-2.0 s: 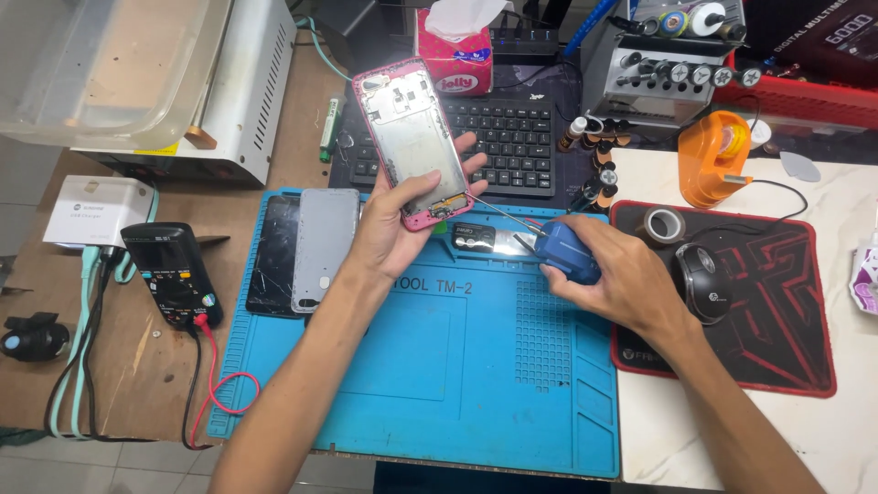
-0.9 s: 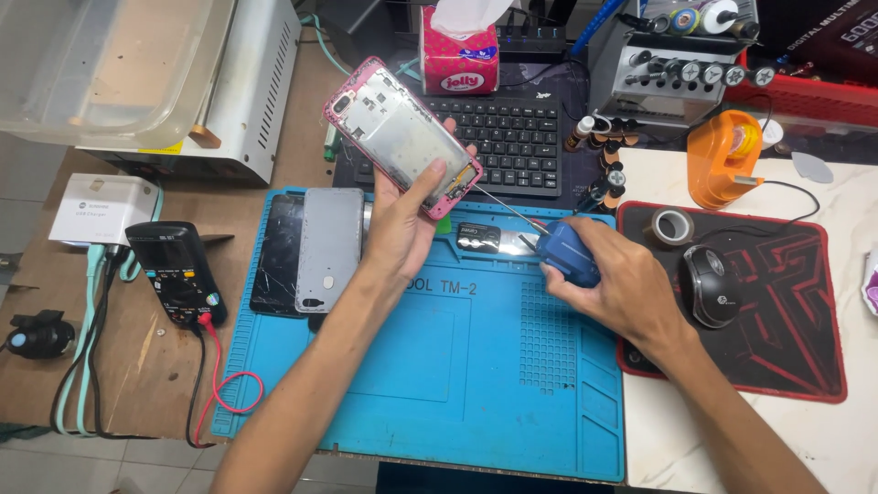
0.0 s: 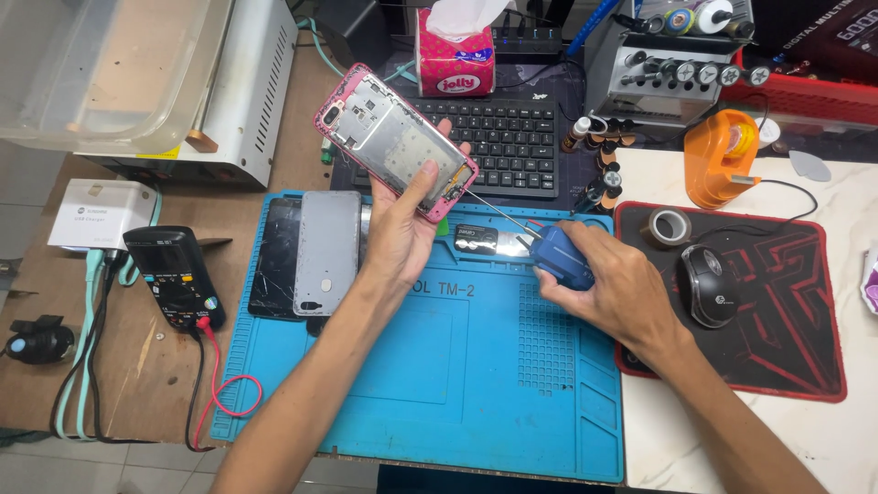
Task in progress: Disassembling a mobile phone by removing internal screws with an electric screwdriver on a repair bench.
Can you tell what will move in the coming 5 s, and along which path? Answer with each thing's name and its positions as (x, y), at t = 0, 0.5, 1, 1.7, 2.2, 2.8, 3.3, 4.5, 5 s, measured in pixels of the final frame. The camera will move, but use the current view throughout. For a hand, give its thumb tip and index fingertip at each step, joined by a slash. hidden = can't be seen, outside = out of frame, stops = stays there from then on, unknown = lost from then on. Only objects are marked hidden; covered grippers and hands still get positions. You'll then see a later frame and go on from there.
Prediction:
blue electric screwdriver: (561, 258) (561, 258) (563, 258) (564, 259) (562, 260) (562, 259) (566, 259) (573, 253) (578, 250)
left hand: (437, 166)/(401, 125) (442, 168)/(405, 125) (439, 166)/(403, 122) (442, 169)/(407, 125) (443, 166)/(412, 125) (445, 167)/(413, 126) (447, 169)/(417, 126) stops
right hand: (533, 275)/(553, 229) (534, 276)/(553, 229) (535, 277)/(555, 231) (538, 275)/(556, 230) (536, 279)/(557, 232) (537, 280)/(556, 234) (538, 278)/(557, 231) (546, 272)/(566, 226) (549, 268)/(571, 223)

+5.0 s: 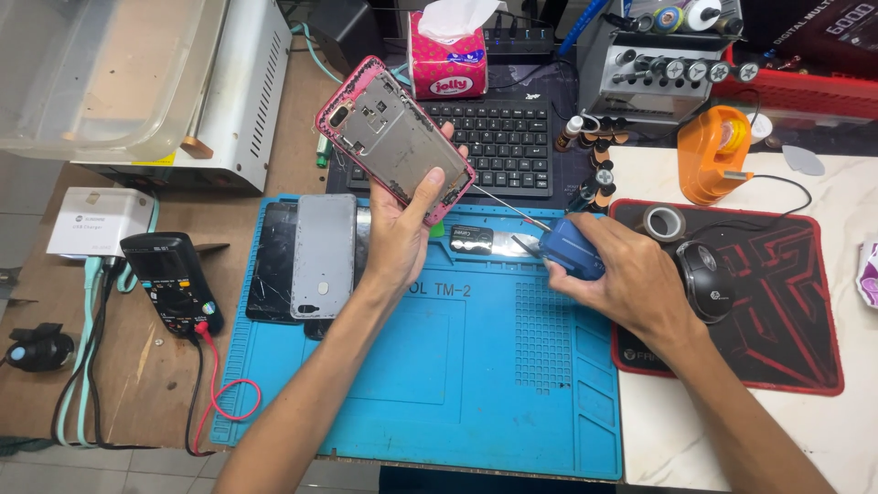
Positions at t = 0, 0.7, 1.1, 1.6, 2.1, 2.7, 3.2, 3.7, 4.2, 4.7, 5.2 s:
pink phone frame: (397, 140) (406, 142) (403, 141) (399, 141) (393, 141) (393, 142) (394, 141) (431, 171) (485, 205) stops
blue electric screwdriver: (572, 248) (571, 251) (559, 261) (562, 259) (560, 260) (562, 258) (562, 258) (561, 263) (566, 254) (576, 249) (578, 249)
left hand: (441, 170)/(413, 127) (452, 175)/(422, 124) (449, 174)/(421, 125) (445, 172)/(414, 123) (437, 170)/(407, 127) (437, 169)/(404, 125) (438, 170)/(408, 126) (408, 157)/(457, 147) (441, 176)/(518, 197) (439, 178)/(491, 165) (445, 181)/(496, 168)
right hand: (544, 267)/(565, 222) (544, 269)/(566, 225) (534, 283)/(553, 236) (536, 278)/(555, 234) (533, 279)/(552, 234) (535, 278)/(553, 233) (536, 278)/(554, 233) (537, 285)/(545, 232) (538, 274)/(554, 227) (544, 265)/(563, 218) (547, 265)/(566, 220)

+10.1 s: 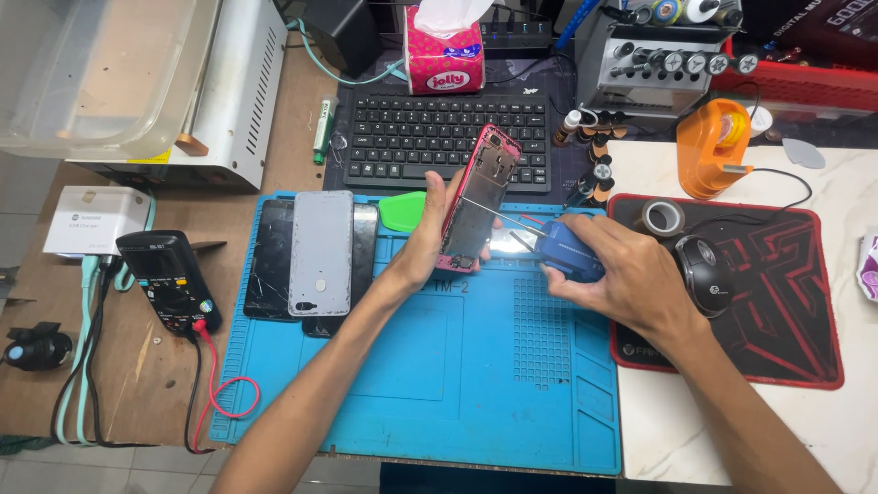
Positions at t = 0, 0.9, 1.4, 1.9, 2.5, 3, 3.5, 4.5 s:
left hand: (431, 175)/(496, 166) (429, 174)/(495, 164) (429, 175)/(496, 166) (419, 169)/(509, 174) (417, 169)/(514, 186) (415, 169)/(513, 188) (411, 165)/(508, 182) (415, 171)/(512, 184)

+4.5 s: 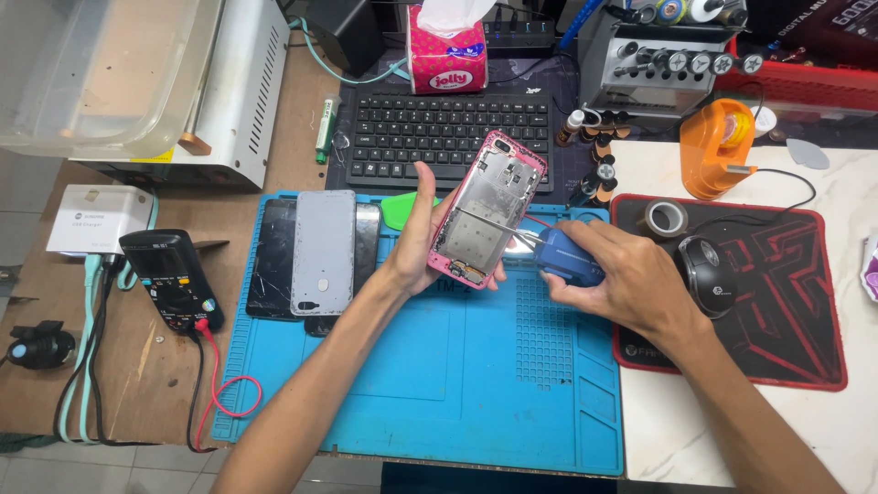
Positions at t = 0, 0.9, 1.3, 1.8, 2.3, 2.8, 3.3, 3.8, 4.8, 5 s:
blue electric screwdriver: (569, 258) (571, 249) (570, 251) (574, 246) (575, 246) (585, 239) (597, 231) (594, 232) stops
left hand: (417, 170)/(514, 184) (412, 164)/(505, 175) (415, 167)/(505, 172) (420, 172)/(509, 175) (416, 170)/(510, 174) (441, 175)/(507, 173) (487, 232)/(502, 166) (484, 233)/(502, 169) (493, 239)/(499, 167) (491, 244)/(504, 172)
right hand: (541, 278)/(555, 230) (544, 267)/(557, 215) (541, 271)/(553, 224) (545, 263)/(563, 216) (544, 264)/(564, 217) (555, 257)/(576, 210) (563, 248)/(592, 200) (559, 246)/(586, 203) stops

